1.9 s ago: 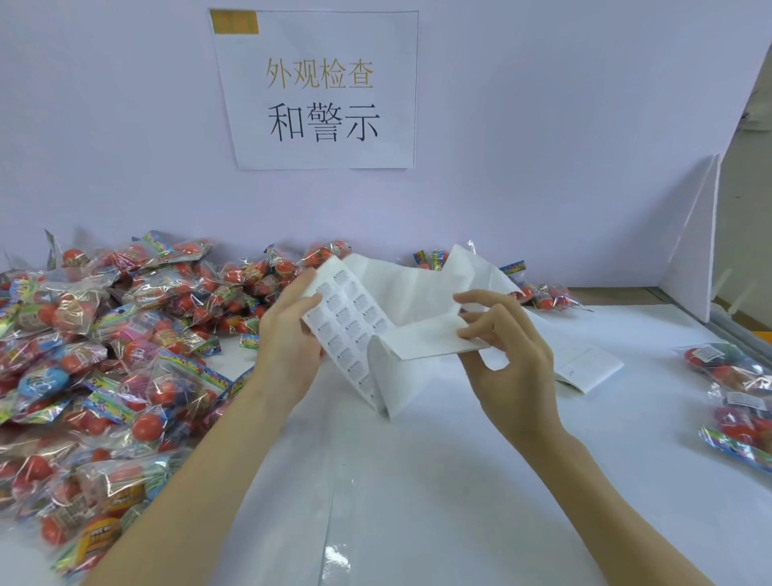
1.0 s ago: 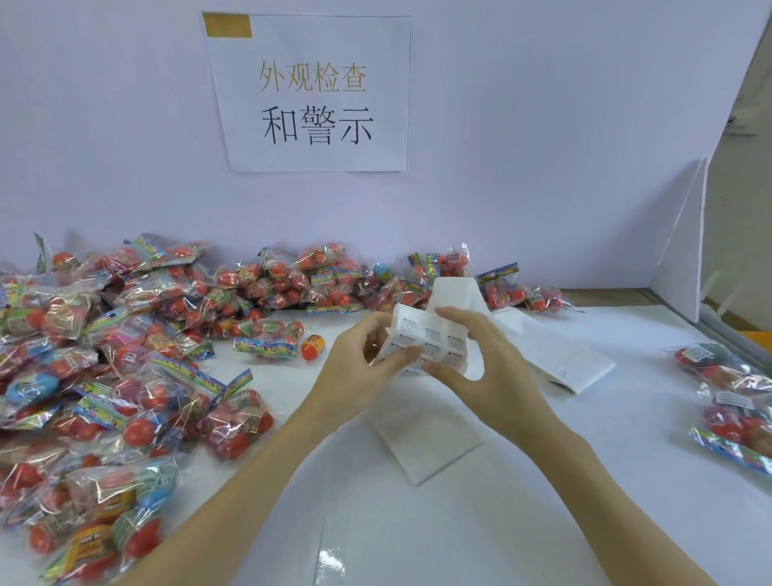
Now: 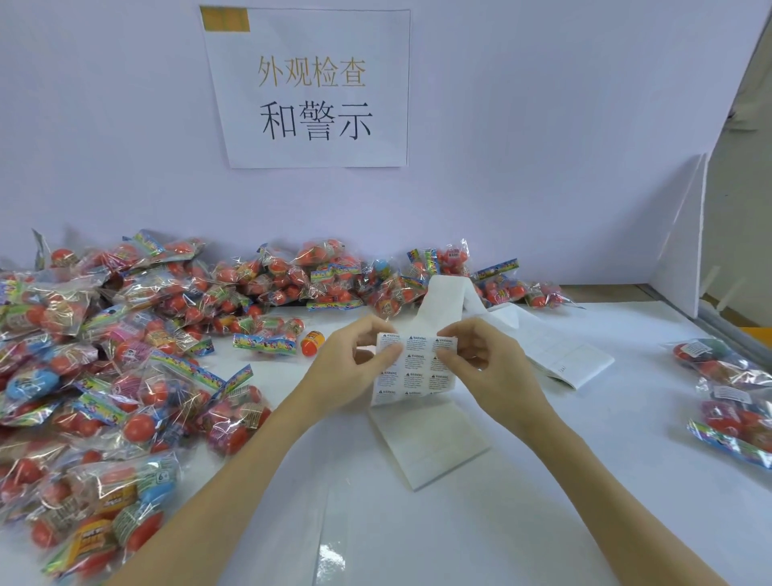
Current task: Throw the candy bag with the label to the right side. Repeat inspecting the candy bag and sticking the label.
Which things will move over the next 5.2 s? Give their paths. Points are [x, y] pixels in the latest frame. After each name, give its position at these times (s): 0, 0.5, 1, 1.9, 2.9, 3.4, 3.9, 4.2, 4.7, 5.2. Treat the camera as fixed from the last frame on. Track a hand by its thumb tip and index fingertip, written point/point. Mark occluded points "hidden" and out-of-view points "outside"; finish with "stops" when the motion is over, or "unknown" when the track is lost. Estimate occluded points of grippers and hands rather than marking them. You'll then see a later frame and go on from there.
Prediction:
white strip of sticker labels: [420, 375] [411, 390] [408, 389] [410, 380] [422, 403] stops
clear bag of red egg candies: [268, 336] [268, 336] [268, 336] [273, 319] [410, 339] [410, 344] [401, 323] [393, 320] [415, 371] [421, 362]
left hand: [398, 346]/[393, 342] [406, 358]/[406, 357] [405, 358]/[407, 361] [286, 336]/[279, 314] [391, 309]/[387, 327] [386, 310]/[394, 317] [364, 297]/[368, 317] [356, 294]/[359, 313] [405, 320]/[413, 325] [401, 322]/[406, 326]
right hand: [441, 354]/[440, 340] [428, 366]/[413, 353] [428, 367]/[415, 357] [436, 349]/[425, 352] [442, 330]/[435, 327] [469, 308]/[449, 323] [437, 336]/[434, 325] [435, 339]/[429, 321] [454, 338]/[433, 327] [456, 319]/[448, 342]

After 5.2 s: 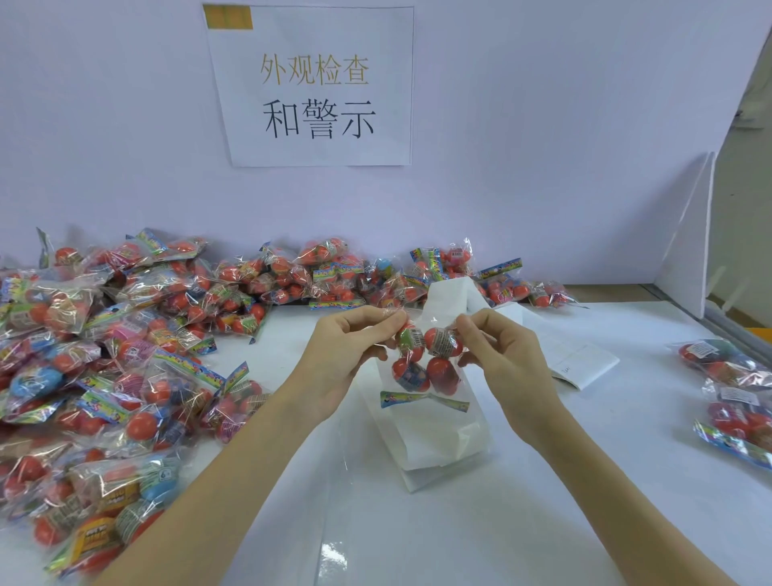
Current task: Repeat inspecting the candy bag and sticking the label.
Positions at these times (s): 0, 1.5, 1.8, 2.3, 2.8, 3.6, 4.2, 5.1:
clear bag of red egg candies: [426, 362] [414, 353] [417, 342] [416, 309] [414, 309] [433, 301] [445, 288] [396, 310]
left hand: [404, 322]/[408, 326] [401, 313]/[395, 328] [395, 304]/[393, 315] [396, 304]/[404, 312] [375, 291]/[388, 315] [417, 319]/[402, 271] [412, 319]/[405, 277] [382, 304]/[386, 273]
right hand: [459, 318]/[451, 341] [454, 322]/[428, 337] [466, 312]/[432, 323] [447, 325]/[432, 326] [439, 335]/[424, 326] [449, 310]/[415, 332] [445, 321]/[438, 309] [459, 337]/[441, 332]

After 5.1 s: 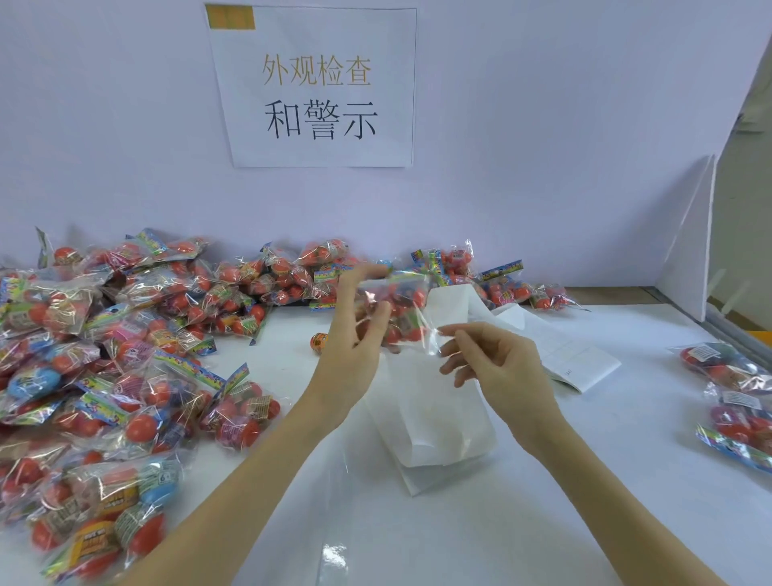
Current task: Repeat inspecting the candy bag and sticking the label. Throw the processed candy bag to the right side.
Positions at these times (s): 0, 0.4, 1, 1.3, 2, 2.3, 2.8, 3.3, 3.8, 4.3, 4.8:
white strip of sticker labels: [428, 399] [428, 399] [458, 378] [429, 367] [423, 382] [423, 385] [420, 383] [432, 396] stops
clear bag of red egg candies: [398, 312] [346, 295] [418, 314] [373, 299] [393, 316] [391, 318] [391, 318] [359, 303] [382, 291] [406, 308] [405, 314]
left hand: [384, 307]/[388, 275] [386, 322]/[382, 291] [444, 420]/[447, 377] [410, 340]/[395, 354] [413, 354]/[412, 363] [414, 354]/[408, 367] [400, 347]/[408, 368] [381, 327]/[387, 298] [395, 318]/[407, 284] [403, 351]/[435, 308] [421, 332]/[434, 315]
right hand: [460, 339]/[443, 335] [441, 358]/[446, 319] [488, 343]/[480, 338] [466, 329]/[451, 324] [439, 357]/[429, 334] [438, 357]/[428, 336] [437, 353]/[418, 338] [473, 323]/[456, 307] [452, 328]/[459, 288] [439, 337]/[450, 294] [435, 340]/[447, 297]

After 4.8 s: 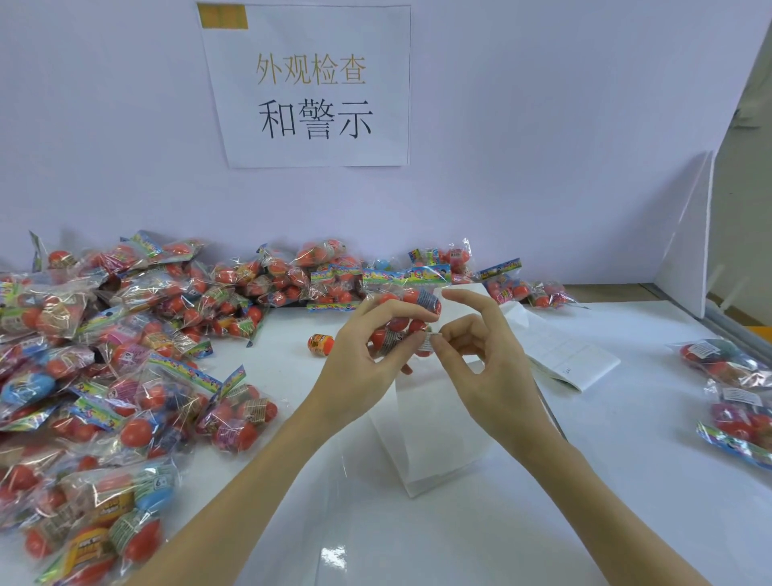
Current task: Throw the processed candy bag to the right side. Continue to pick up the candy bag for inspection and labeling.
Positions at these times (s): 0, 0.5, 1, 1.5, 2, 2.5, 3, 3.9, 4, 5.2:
clear bag of red egg candies: [402, 314] [411, 312] [418, 320] hidden hidden hidden hidden hidden hidden hidden
clear bag of red egg candies: [239, 418] [239, 418] [239, 418] [255, 411] [270, 404] [285, 397] [353, 369] [377, 334] [373, 334] [411, 336]
left hand: [418, 332]/[431, 315] [423, 329]/[372, 246] [403, 309]/[381, 265] [295, 345]/[271, 325] [285, 339]/[266, 343] [288, 285]/[300, 301] [273, 273]/[304, 286] [369, 275]/[371, 310] [368, 275]/[371, 305] [387, 300]/[397, 321]
right hand: [432, 340]/[445, 297] [440, 326]/[426, 339] [433, 336]/[421, 351] [537, 283]/[506, 265] [491, 305]/[456, 304] [442, 336]/[416, 339] [382, 389]/[379, 372] [427, 337]/[415, 368] [408, 349]/[405, 373] [427, 344]/[415, 348]

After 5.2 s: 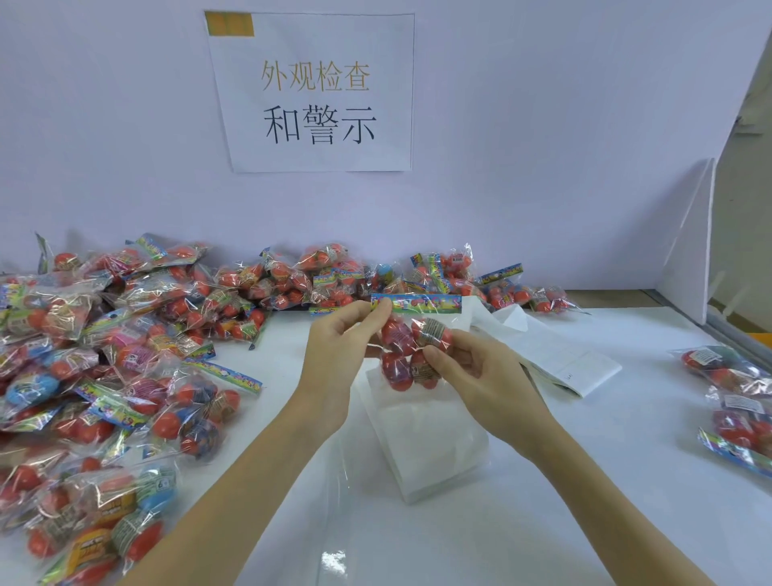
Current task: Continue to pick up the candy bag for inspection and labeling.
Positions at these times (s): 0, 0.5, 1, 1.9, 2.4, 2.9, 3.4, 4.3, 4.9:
clear bag of red egg candies: [413, 341] [418, 350] [423, 350] [411, 358] [418, 355] [424, 353] [433, 326] [428, 333] [449, 343]
left hand: [389, 304]/[399, 326] [405, 310]/[415, 323] [397, 305]/[412, 315] [398, 297]/[395, 285] [402, 313]/[400, 311] [391, 308]/[398, 313] [420, 316]/[426, 317] [411, 313]/[417, 314] [429, 336]/[421, 329]
right hand: [428, 348]/[416, 353] [455, 319]/[440, 363] [475, 312]/[463, 370] [438, 333]/[427, 327] [471, 316]/[459, 341] [474, 317]/[466, 337] [471, 310]/[446, 325] [453, 339]/[435, 333] [483, 306]/[457, 337]

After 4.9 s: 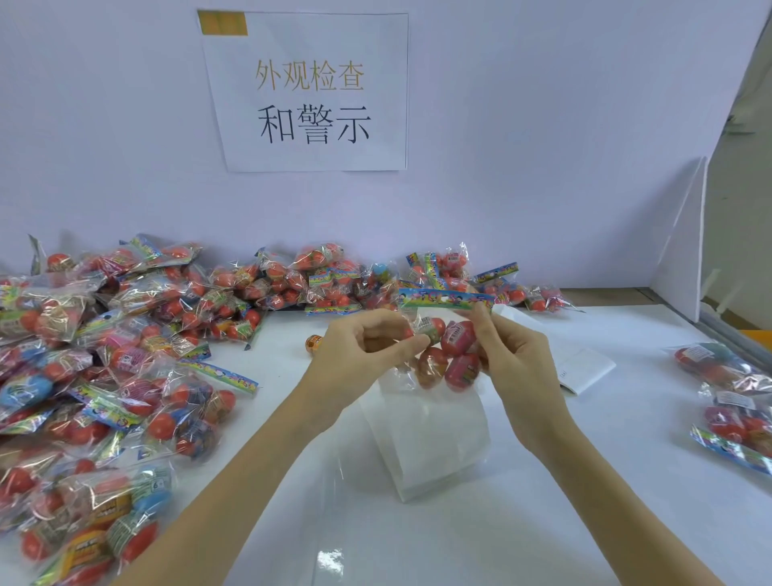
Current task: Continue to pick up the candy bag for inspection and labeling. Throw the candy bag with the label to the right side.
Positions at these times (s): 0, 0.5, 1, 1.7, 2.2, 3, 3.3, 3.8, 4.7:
white strip of sticker labels: [427, 411] [427, 411] [427, 411] [427, 411] [427, 411] [418, 395] [415, 389] [410, 389] [422, 398]
clear bag of red egg candies: [444, 342] [428, 316] [421, 308] [423, 314] [350, 292] [386, 343] [373, 334] [390, 339] [371, 309]
left hand: [423, 335]/[416, 328] [412, 325]/[399, 301] [415, 326]/[377, 279] [419, 328]/[413, 302] [345, 320]/[375, 316] [401, 388]/[402, 368] [391, 361]/[395, 362] [398, 364]/[395, 383] [383, 337]/[387, 292]
right hand: [477, 305]/[451, 336] [460, 314]/[439, 334] [456, 323]/[437, 313] [456, 324]/[438, 335] [430, 379]/[426, 352] [425, 384]/[422, 387] [427, 393]/[423, 380] [432, 365]/[419, 351] [449, 337]/[442, 301]

